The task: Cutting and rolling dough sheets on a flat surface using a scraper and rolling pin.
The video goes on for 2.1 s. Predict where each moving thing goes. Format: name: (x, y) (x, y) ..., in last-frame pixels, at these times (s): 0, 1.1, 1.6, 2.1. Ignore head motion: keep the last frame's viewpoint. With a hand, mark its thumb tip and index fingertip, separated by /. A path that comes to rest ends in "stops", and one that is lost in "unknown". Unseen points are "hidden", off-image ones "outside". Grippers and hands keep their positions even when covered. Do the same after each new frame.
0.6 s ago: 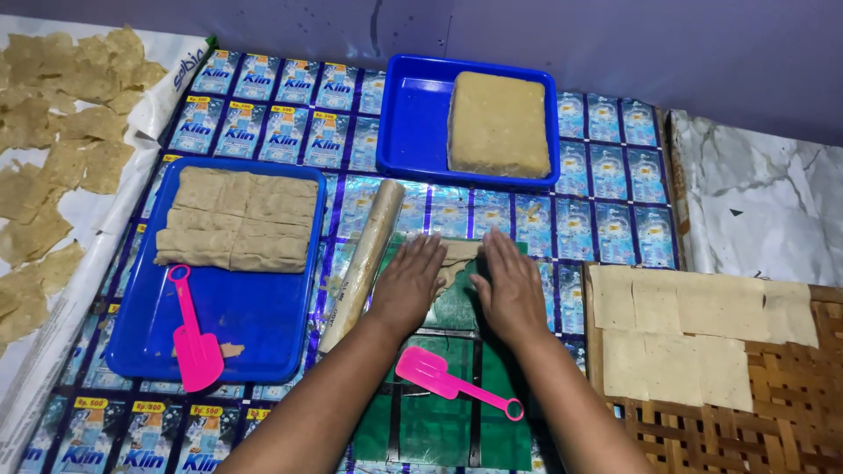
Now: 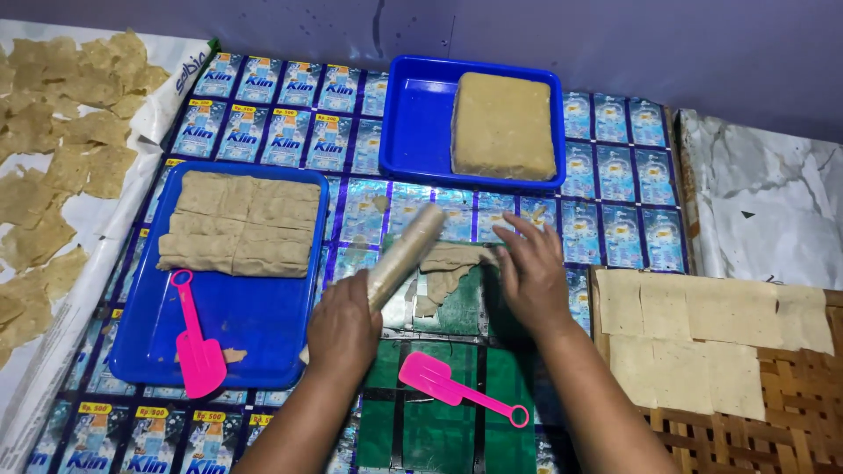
plastic-wrapped rolling pin: (382, 279) (457, 256) (460, 255) (453, 265)
left hand: (373, 313)/(362, 271) (412, 229)/(406, 232) (424, 221)/(411, 229) (415, 235)/(403, 248)
right hand: (501, 247)/(492, 230) (504, 240)/(511, 247) (504, 229)/(515, 251) (492, 242)/(501, 258)

